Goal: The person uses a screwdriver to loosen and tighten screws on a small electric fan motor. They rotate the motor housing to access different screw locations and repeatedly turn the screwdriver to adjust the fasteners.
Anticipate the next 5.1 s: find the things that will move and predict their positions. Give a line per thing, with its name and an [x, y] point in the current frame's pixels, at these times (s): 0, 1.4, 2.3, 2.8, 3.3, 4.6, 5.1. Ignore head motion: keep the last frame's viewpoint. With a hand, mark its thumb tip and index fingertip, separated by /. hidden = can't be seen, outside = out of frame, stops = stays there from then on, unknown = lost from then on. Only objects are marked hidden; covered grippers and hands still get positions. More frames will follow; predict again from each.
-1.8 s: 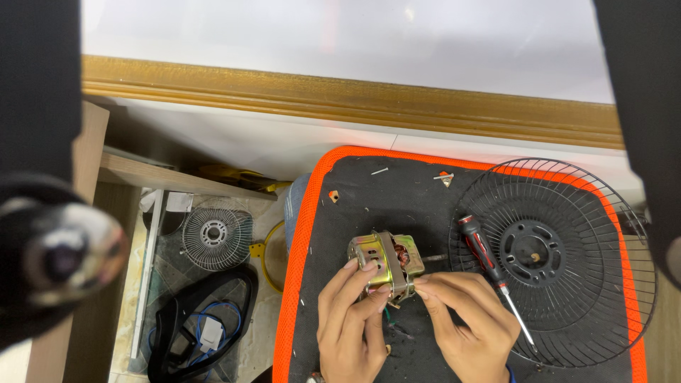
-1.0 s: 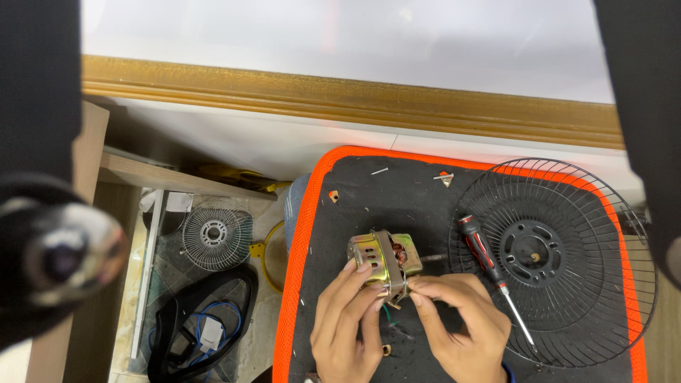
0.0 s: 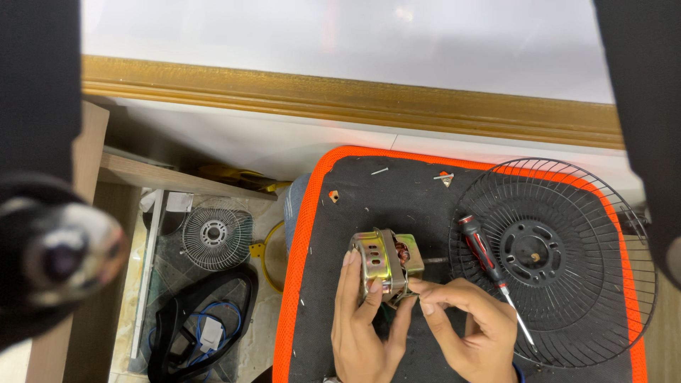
small metal fan motor: [386, 263] [387, 265] [368, 262] [362, 258] stops
red and black screwdriver: [493, 270] [489, 270] [524, 325] [500, 302] [484, 289] [487, 295] [483, 301]
left hand: [409, 299]/[374, 276] [405, 294]/[365, 271] [399, 284]/[342, 265] [392, 282]/[334, 263] stops
right hand: [425, 302]/[427, 292] [466, 259]/[484, 233] [659, 336]/[560, 307] [514, 312]/[594, 310] [505, 298]/[571, 284] [518, 308]/[577, 284] [539, 316]/[578, 288]

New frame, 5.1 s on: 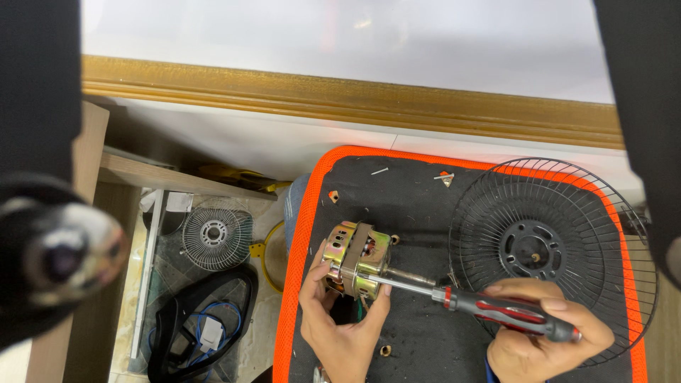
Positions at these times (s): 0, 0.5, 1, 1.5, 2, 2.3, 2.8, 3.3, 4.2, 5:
small metal fan motor: [356, 260] [357, 258] [382, 264] [378, 246] [382, 253] [384, 252] [388, 253] [386, 253] [393, 274] [392, 280]
red and black screwdriver: [476, 304] [479, 324] [516, 299] [479, 257] [505, 268] [507, 265] [506, 258] [506, 261] [524, 334] [445, 336]
left hand: [387, 285]/[326, 261] [387, 286]/[327, 260] [405, 304]/[360, 274] [407, 298]/[382, 273] [413, 295]/[365, 279] [399, 293]/[363, 263] [411, 284]/[386, 266] [402, 280]/[376, 270] [387, 306]/[373, 293] [377, 317]/[374, 310]
right hand: [531, 320]/[573, 292] [536, 312]/[526, 294] [546, 308]/[608, 293] [520, 283]/[546, 270] [558, 284]/[569, 278] [566, 279]/[573, 275] [566, 264]/[570, 260] [571, 271]/[576, 263] [635, 325]/[592, 286] [415, 317]/[425, 301]

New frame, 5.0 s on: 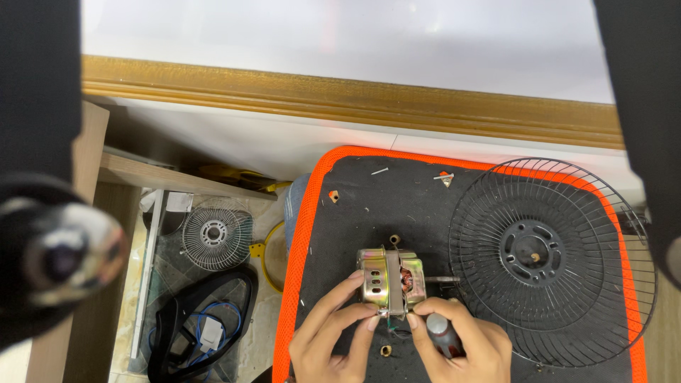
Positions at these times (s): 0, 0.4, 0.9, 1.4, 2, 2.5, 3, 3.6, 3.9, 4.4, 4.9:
left hand: [377, 318]/[374, 311] [385, 322]/[378, 317] [382, 315]/[376, 309] [381, 314]/[375, 309] [378, 316]/[369, 306] [370, 314]/[359, 302] [354, 315]/[343, 310] [371, 319]/[365, 308] [373, 324]/[373, 305] [373, 321]/[375, 303] [375, 318]/[376, 305]
right hand: [414, 318]/[424, 302] [415, 319]/[426, 284] [415, 316]/[424, 307] [413, 321]/[420, 301] [411, 322]/[419, 301] [409, 324]/[416, 300] [409, 324]/[415, 302] [414, 326]/[418, 301] [412, 327]/[416, 302] [411, 333]/[413, 303] [413, 334]/[413, 305]

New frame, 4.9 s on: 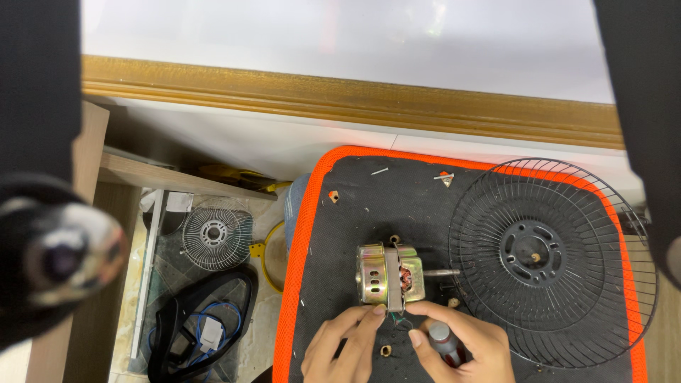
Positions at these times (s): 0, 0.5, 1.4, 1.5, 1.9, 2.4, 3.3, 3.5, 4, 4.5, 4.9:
left hand: [377, 319]/[378, 306] [380, 318]/[374, 307] [377, 317]/[373, 305] [378, 317]/[374, 307] [377, 318]/[373, 306] [366, 310]/[364, 305] [374, 309]/[365, 300] [376, 311]/[366, 302] [396, 313]/[367, 302] [409, 309]/[366, 301] [412, 295]/[364, 289]
right hand: [415, 335]/[415, 306] [416, 335]/[415, 307] [415, 334]/[416, 305] [416, 334]/[416, 305] [416, 337]/[414, 306] [415, 337]/[412, 305] [415, 338]/[412, 305] [415, 338]/[412, 305] [422, 341]/[411, 303] [428, 347]/[415, 301] [426, 353]/[411, 299]

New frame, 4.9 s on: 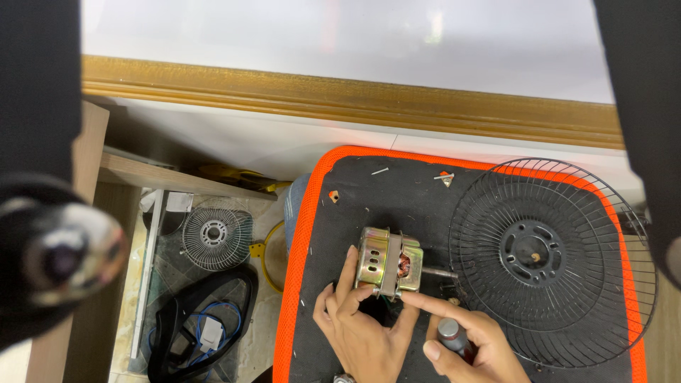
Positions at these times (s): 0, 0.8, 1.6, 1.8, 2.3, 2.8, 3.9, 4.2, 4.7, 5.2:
small metal fan motor: [389, 263] [387, 259] [382, 256] [382, 256] [378, 259] [379, 259] [377, 251] stops
red and black screwdriver: [454, 340] [505, 339] [507, 323] [530, 318] [514, 308] [509, 299] [497, 310] [500, 312] [499, 311] [496, 294]
left hand: [413, 294]/[365, 288] [406, 291]/[363, 278] [406, 289]/[357, 273] [403, 290]/[356, 272] [400, 293]/[352, 274] [402, 293]/[354, 273] [402, 284]/[348, 260] [401, 285]/[348, 261] [403, 285]/[348, 262] [409, 285]/[349, 264]
right hand: [427, 351]/[412, 298] [542, 323]/[520, 277] [519, 319]/[598, 295] [558, 307]/[656, 317] [532, 303]/[626, 315] [527, 300]/[612, 302] [546, 337]/[605, 321] [535, 322]/[601, 319] [545, 332]/[585, 315] [556, 315]/[592, 283]

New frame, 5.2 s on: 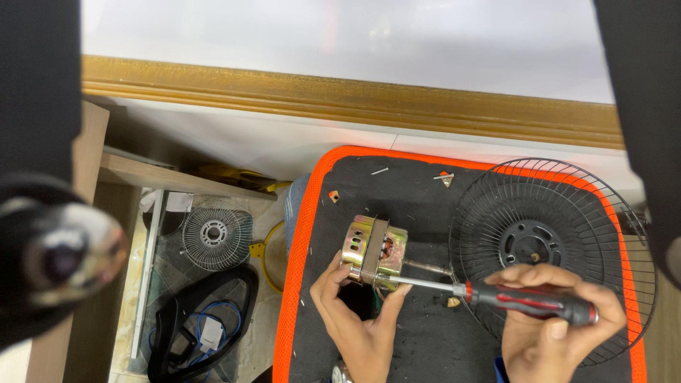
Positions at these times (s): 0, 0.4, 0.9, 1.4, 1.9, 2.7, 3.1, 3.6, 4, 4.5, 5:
small metal fan motor: [375, 252] [374, 252] [375, 252] [374, 253] [376, 254] [387, 261] stops
red and black screwdriver: [493, 295] [495, 300] [493, 294] [496, 299] [494, 288] [509, 288] [505, 282] [505, 281] [506, 285] stops
left hand: [406, 286]/[346, 265] [405, 287]/[346, 266] [407, 289]/[346, 268] [406, 289]/[346, 268] [406, 291]/[346, 271] [395, 304]/[369, 275] [370, 304]/[356, 278] [360, 300]/[369, 284] [362, 305]/[368, 285] stops
right hand: [552, 315]/[588, 284] [544, 314]/[587, 287] [547, 308]/[594, 282] [550, 311]/[600, 284] [538, 303]/[588, 277] [558, 296]/[589, 274] [553, 284]/[585, 256] [552, 288]/[599, 253] [549, 291]/[596, 260] [561, 303]/[607, 260] [560, 295]/[607, 257]

